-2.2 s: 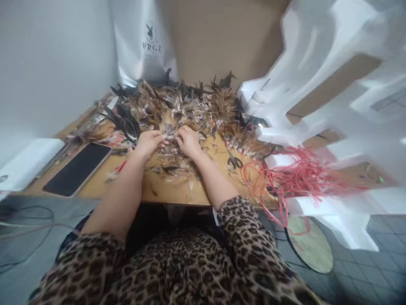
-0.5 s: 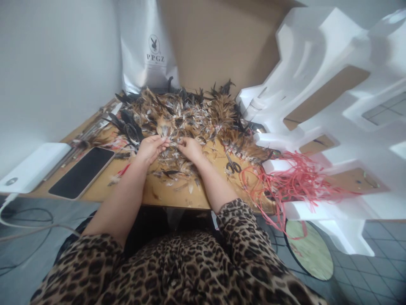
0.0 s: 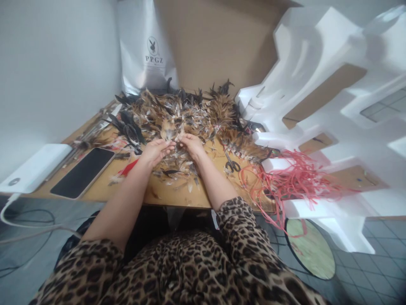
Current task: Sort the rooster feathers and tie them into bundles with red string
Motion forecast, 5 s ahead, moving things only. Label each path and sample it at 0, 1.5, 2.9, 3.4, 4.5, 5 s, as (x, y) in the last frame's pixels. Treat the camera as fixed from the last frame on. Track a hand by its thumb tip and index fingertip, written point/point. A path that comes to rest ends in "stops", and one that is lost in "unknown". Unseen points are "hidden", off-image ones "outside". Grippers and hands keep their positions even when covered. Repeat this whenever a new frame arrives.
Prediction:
small bunch of brown feathers: (168, 131) (171, 136) (165, 133) (165, 133) (169, 136) (174, 138)
left hand: (171, 142)/(172, 142) (172, 149)/(173, 149) (166, 143)/(167, 143) (167, 143)/(168, 143) (171, 145)/(171, 147) (174, 150)/(173, 152)
right hand: (178, 137)/(180, 139) (171, 142)/(173, 145) (176, 151)/(175, 150) (177, 148)/(176, 148) (174, 146)/(174, 145) (175, 145)/(177, 143)

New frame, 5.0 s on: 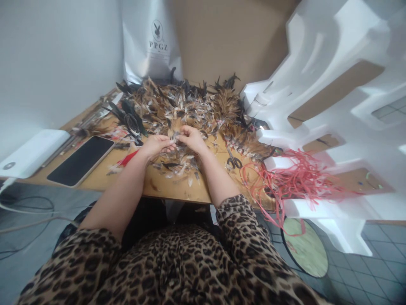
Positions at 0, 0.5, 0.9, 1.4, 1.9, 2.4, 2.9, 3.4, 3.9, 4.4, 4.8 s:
small bunch of brown feathers: (176, 130) (162, 123) (167, 125) (167, 125) (168, 124) (166, 125) (172, 128) (161, 122) (165, 125) (166, 125) (170, 127)
left hand: (176, 143)/(174, 144) (166, 133)/(166, 135) (170, 136)/(169, 138) (170, 137)/(170, 138) (170, 136)/(171, 137) (169, 136)/(168, 137) (174, 140)/(174, 142) (165, 131)/(165, 133) (169, 135)/(168, 137) (169, 136)/(168, 138) (172, 139)/(170, 140)
right hand: (176, 138)/(178, 135) (185, 142)/(186, 142) (186, 146)/(185, 147) (181, 144)/(183, 145) (180, 141)/(182, 142) (175, 139)/(175, 135) (173, 135)/(176, 137) (175, 142)/(179, 143) (182, 150)/(182, 150) (183, 151)/(182, 151) (185, 151)/(184, 151)

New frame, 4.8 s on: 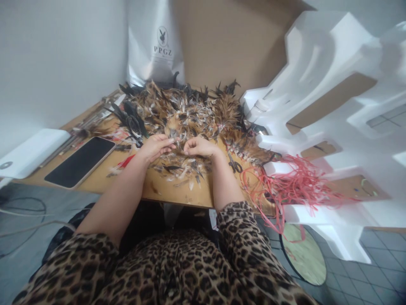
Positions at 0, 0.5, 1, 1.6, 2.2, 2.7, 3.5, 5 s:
small bunch of brown feathers: (173, 130) (175, 131) (172, 130) (178, 133) (177, 134) (166, 125) (173, 129) (161, 122)
left hand: (174, 142)/(172, 143) (176, 143)/(176, 144) (175, 142)/(177, 140) (177, 146)/(179, 146) (176, 146)/(178, 144) (170, 135)/(170, 135) (175, 141)/(175, 141) (166, 133)/(165, 134)
right hand: (187, 154)/(186, 154) (188, 145)/(189, 146) (186, 148)/(187, 149) (187, 143)/(188, 144) (186, 141)/(187, 141) (182, 131)/(183, 135) (177, 135)/(180, 138) (191, 130)/(190, 130)

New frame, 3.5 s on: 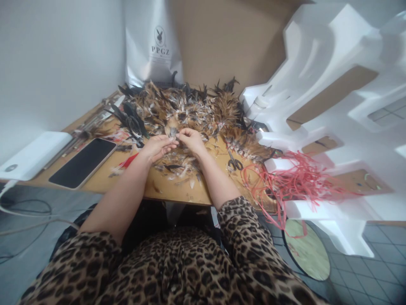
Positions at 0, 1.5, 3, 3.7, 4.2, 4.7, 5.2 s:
small bunch of brown feathers: (173, 129) (161, 122) (170, 129) (172, 130) (167, 124) (171, 128) (164, 124)
left hand: (175, 140)/(175, 140) (166, 132)/(165, 134) (173, 141)/(174, 141) (174, 142)/(174, 141) (171, 135)/(172, 134) (173, 139)/(174, 140) (170, 136)/(170, 137)
right hand: (176, 134)/(179, 138) (190, 129)/(189, 129) (190, 124)/(190, 128) (187, 124)/(184, 127) (173, 131)/(176, 135) (174, 132)/(179, 137) (181, 140)/(183, 141)

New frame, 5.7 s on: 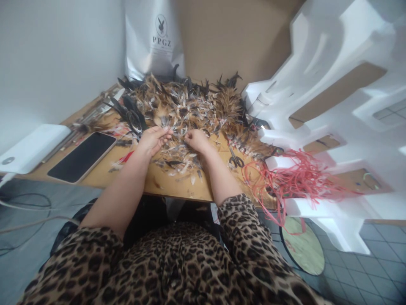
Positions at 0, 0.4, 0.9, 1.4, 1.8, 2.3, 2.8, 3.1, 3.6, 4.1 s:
small bunch of brown feathers: (164, 119) (163, 117) (155, 116) (165, 119) (171, 122) (174, 126) (142, 113) (143, 112) (151, 114) (164, 121)
left hand: (169, 129)/(169, 130) (169, 128)/(166, 131) (165, 125)/(164, 125) (171, 130)/(171, 130) (175, 134)/(175, 135) (177, 138)/(176, 139) (151, 119)/(151, 120) (155, 120)/(154, 121) (161, 124)/(161, 124) (170, 133)/(171, 132)
right hand: (187, 140)/(186, 141) (187, 139)/(186, 140) (179, 130)/(181, 129) (176, 128)/(177, 128) (178, 129)/(179, 130) (178, 129)/(179, 130) (175, 135)/(176, 137) (172, 140)/(173, 140) (187, 126)/(188, 128) (188, 125)/(190, 127)

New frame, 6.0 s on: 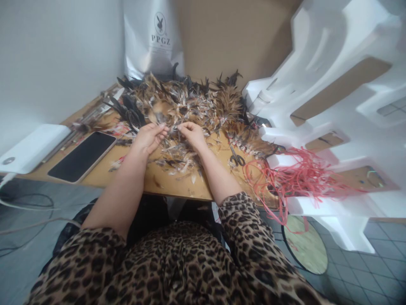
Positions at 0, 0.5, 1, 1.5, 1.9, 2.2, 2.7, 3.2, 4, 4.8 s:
small bunch of brown feathers: (157, 115) (148, 111) (149, 113) (162, 118) (164, 119) (166, 119) (164, 118) (162, 118) (168, 122) (168, 121)
brown feather with gray base: hidden hidden (182, 120) (179, 124) (176, 124) (178, 127) (178, 132) (173, 129) hidden hidden
left hand: (165, 125)/(163, 128) (158, 121)/(157, 121) (159, 121)/(158, 121) (169, 129)/(169, 128) (170, 130)/(170, 130) (170, 131)/(170, 131) (170, 129)/(168, 128) (168, 128)/(167, 128) (173, 132)/(173, 133) (172, 132)/(170, 133)
right hand: (178, 126)/(179, 129) (169, 138)/(162, 134) (183, 121)/(185, 123) (182, 122)/(185, 123) (177, 125)/(181, 125) (184, 125)/(183, 122) (179, 135)/(181, 137) (169, 136)/(175, 137) (174, 128)/(177, 132) (173, 128)/(175, 132)

